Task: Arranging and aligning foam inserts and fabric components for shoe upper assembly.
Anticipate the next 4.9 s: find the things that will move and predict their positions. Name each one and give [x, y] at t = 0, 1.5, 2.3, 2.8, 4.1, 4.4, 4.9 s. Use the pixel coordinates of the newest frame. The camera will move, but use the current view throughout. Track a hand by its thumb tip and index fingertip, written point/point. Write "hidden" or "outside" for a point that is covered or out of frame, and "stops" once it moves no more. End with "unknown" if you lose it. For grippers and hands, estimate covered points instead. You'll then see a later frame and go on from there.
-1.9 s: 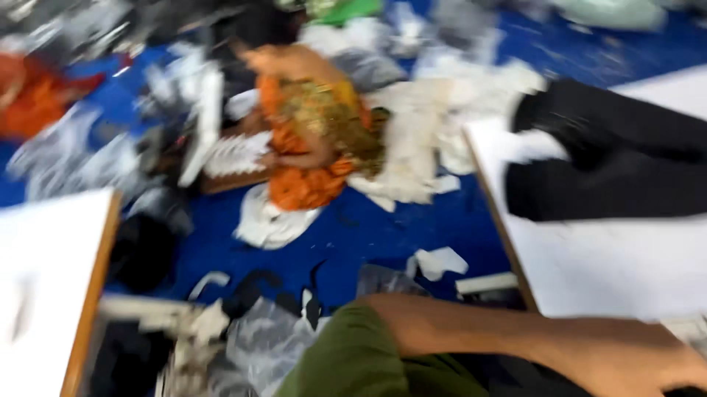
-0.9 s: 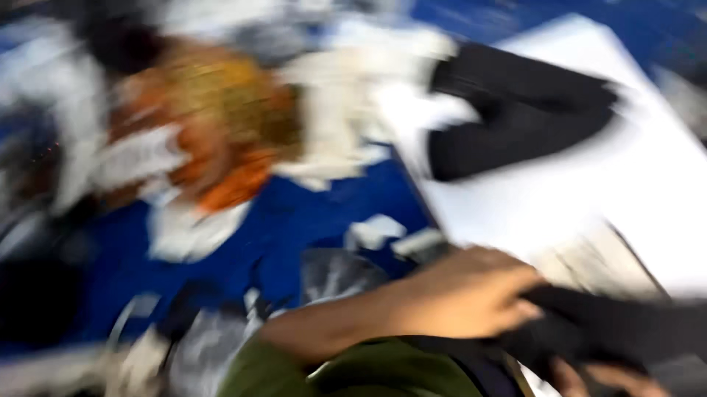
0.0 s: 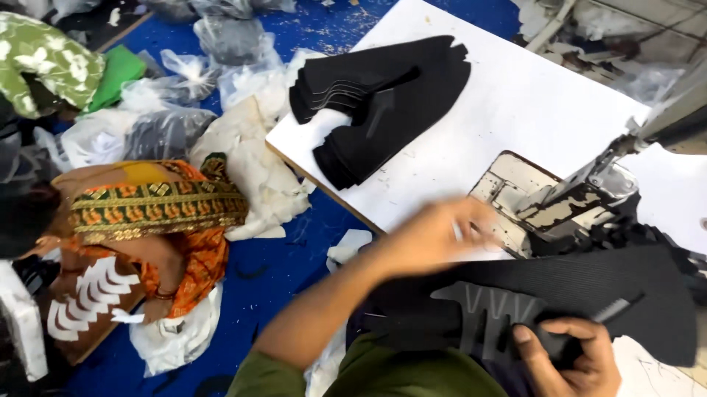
black mesh shoe upper: [541, 292] [561, 275] [575, 279] [575, 278] [588, 287] stops
grey pronged overlay piece: [492, 316] [507, 306] [526, 298] [520, 306] [530, 314] [532, 314] [535, 320]
left hand: [490, 241]/[485, 216] [534, 285]/[521, 259] [560, 277]/[550, 253] [561, 291]/[546, 269] [578, 302]/[565, 276] [579, 305]/[559, 279] [587, 306]/[569, 276]
right hand: [519, 333]/[544, 334] [524, 322]/[549, 311] [532, 332]/[563, 310] [532, 340]/[561, 314] [529, 348]/[568, 322] [530, 349]/[568, 321] [546, 332]/[573, 329]

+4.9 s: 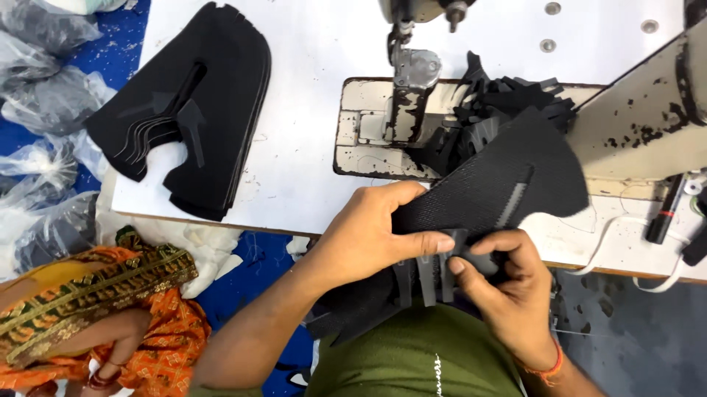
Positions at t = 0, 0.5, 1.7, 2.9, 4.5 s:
black mesh shoe upper: [464, 210] [463, 211] [459, 197] [308, 206] [291, 207]
grey pronged overlay piece: [429, 268] [451, 253] [394, 270] [297, 181] [306, 166]
grey pronged overlay piece: hidden hidden hidden [499, 184] [568, 138]
left hand: [446, 242]/[433, 214] [403, 244]/[406, 242] [373, 256]/[369, 222] [276, 186]/[254, 155] [316, 182]/[298, 169]
right hand: [455, 266]/[475, 251] [485, 256]/[513, 239] [428, 268]/[439, 259] [515, 221]/[524, 199] [598, 181]/[619, 184]

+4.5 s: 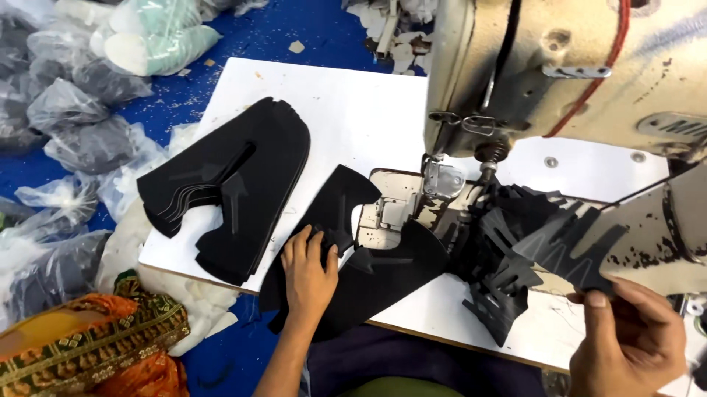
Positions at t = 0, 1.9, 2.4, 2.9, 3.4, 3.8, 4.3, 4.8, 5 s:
black shoe upper with stitched grey overlays: hidden hidden hidden [288, 264] [310, 229] [317, 239] [328, 264] [400, 265] [424, 274]
left hand: [334, 249]/[319, 234] [341, 243]/[327, 228] [340, 246]/[326, 230] [341, 246]/[327, 230] [355, 252]/[350, 238] [365, 273]/[364, 259] [383, 329]/[383, 311] [331, 305]/[328, 299] [366, 318]/[366, 314]

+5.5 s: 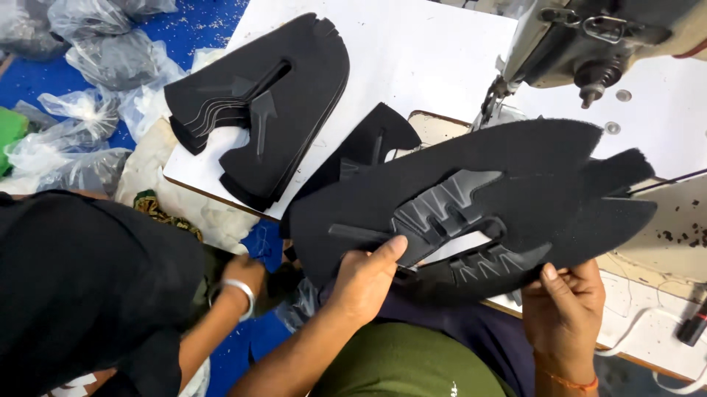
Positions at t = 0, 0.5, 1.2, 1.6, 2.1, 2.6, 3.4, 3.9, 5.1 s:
black shoe upper with stitched grey overlays: [470, 221] [470, 227] [469, 230] [476, 232] [532, 245] [532, 257] [514, 246] [512, 247] [495, 247]
left hand: [391, 247]/[400, 243] [396, 248]/[408, 242] [397, 247]/[407, 233] [400, 256]/[394, 279] [453, 379]/[467, 337] [470, 256]/[466, 220] [453, 236]/[455, 222] [456, 248]/[455, 220] [440, 243]/[441, 211]
right hand: [550, 267]/[558, 246] [535, 278]/[537, 249] [526, 287]/[527, 262] [550, 279]/[560, 248] [592, 266]/[615, 232] [593, 272]/[611, 241] [576, 259]/[592, 233] [572, 258]/[584, 235] [568, 269]/[581, 239]

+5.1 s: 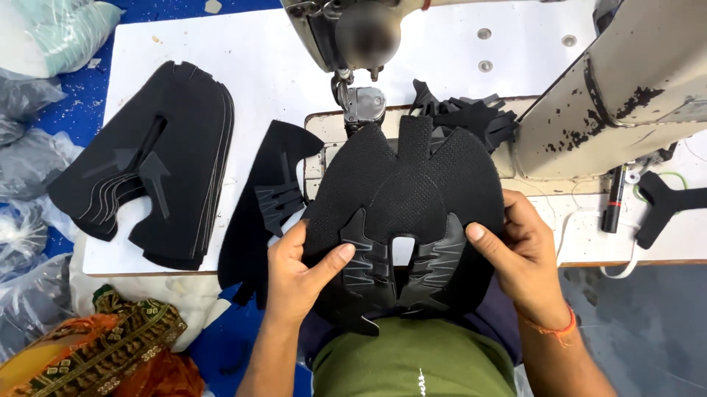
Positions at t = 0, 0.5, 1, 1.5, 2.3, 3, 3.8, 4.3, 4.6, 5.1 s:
black mesh shoe upper: [260, 215] [260, 215] [260, 215] [260, 215] [260, 215] [260, 215] [231, 238] [266, 272] [291, 296] [280, 308]
grey pronged overlay piece: [278, 205] [278, 205] [278, 205] [278, 205] [256, 201] [412, 250] [429, 221] [506, 247] [387, 356] [365, 367]
black shoe upper with stitched grey overlays: [403, 232] [406, 229] [412, 226] [402, 215] [393, 206] [384, 208] stops
left hand: [351, 247]/[344, 217] [350, 248]/[345, 219] [351, 253]/[343, 231] [347, 230]/[324, 206] [255, 207]/[239, 187] [256, 257]/[239, 246] [206, 300]/[191, 295] unknown
right hand: [472, 228]/[476, 197] [475, 227]/[480, 195] [475, 218]/[480, 191] [449, 208]/[463, 178] [450, 206]/[465, 178] [423, 247]/[421, 247] [443, 231]/[443, 226] [500, 242]/[501, 248] [411, 333]/[410, 326] [383, 345]/[381, 341]

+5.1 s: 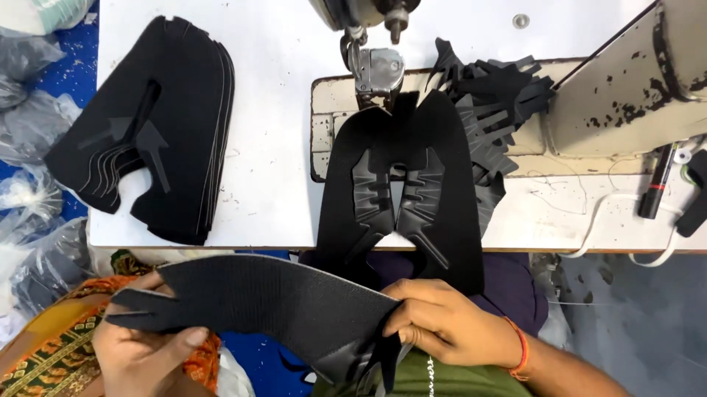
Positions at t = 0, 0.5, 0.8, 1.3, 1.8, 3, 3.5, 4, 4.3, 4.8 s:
black mesh shoe upper: [287, 303] [291, 286] [294, 282] [296, 278] [299, 277] [302, 265] [293, 320] [289, 326] [297, 316] [300, 270]
grey pronged overlay piece: [378, 362] [381, 353] [382, 352] [384, 352] [383, 353] [383, 347] [382, 374] [382, 378] [382, 378] [384, 358]
left hand: [199, 329]/[167, 275] [207, 301]/[193, 285] [210, 293]/[190, 277] [215, 287]/[196, 265] [219, 285]/[202, 265] [219, 279]/[195, 261] [196, 342]/[178, 314] [187, 362]/[168, 340] [201, 340]/[183, 324] [215, 284]/[194, 272]
right hand: [397, 337]/[395, 332] [403, 330]/[401, 326] [403, 331]/[401, 327] [402, 333]/[400, 328] [404, 335]/[403, 329] [405, 333]/[401, 325] [403, 357]/[399, 345] [404, 365]/[395, 351] [403, 362]/[398, 350] [405, 342]/[400, 334]

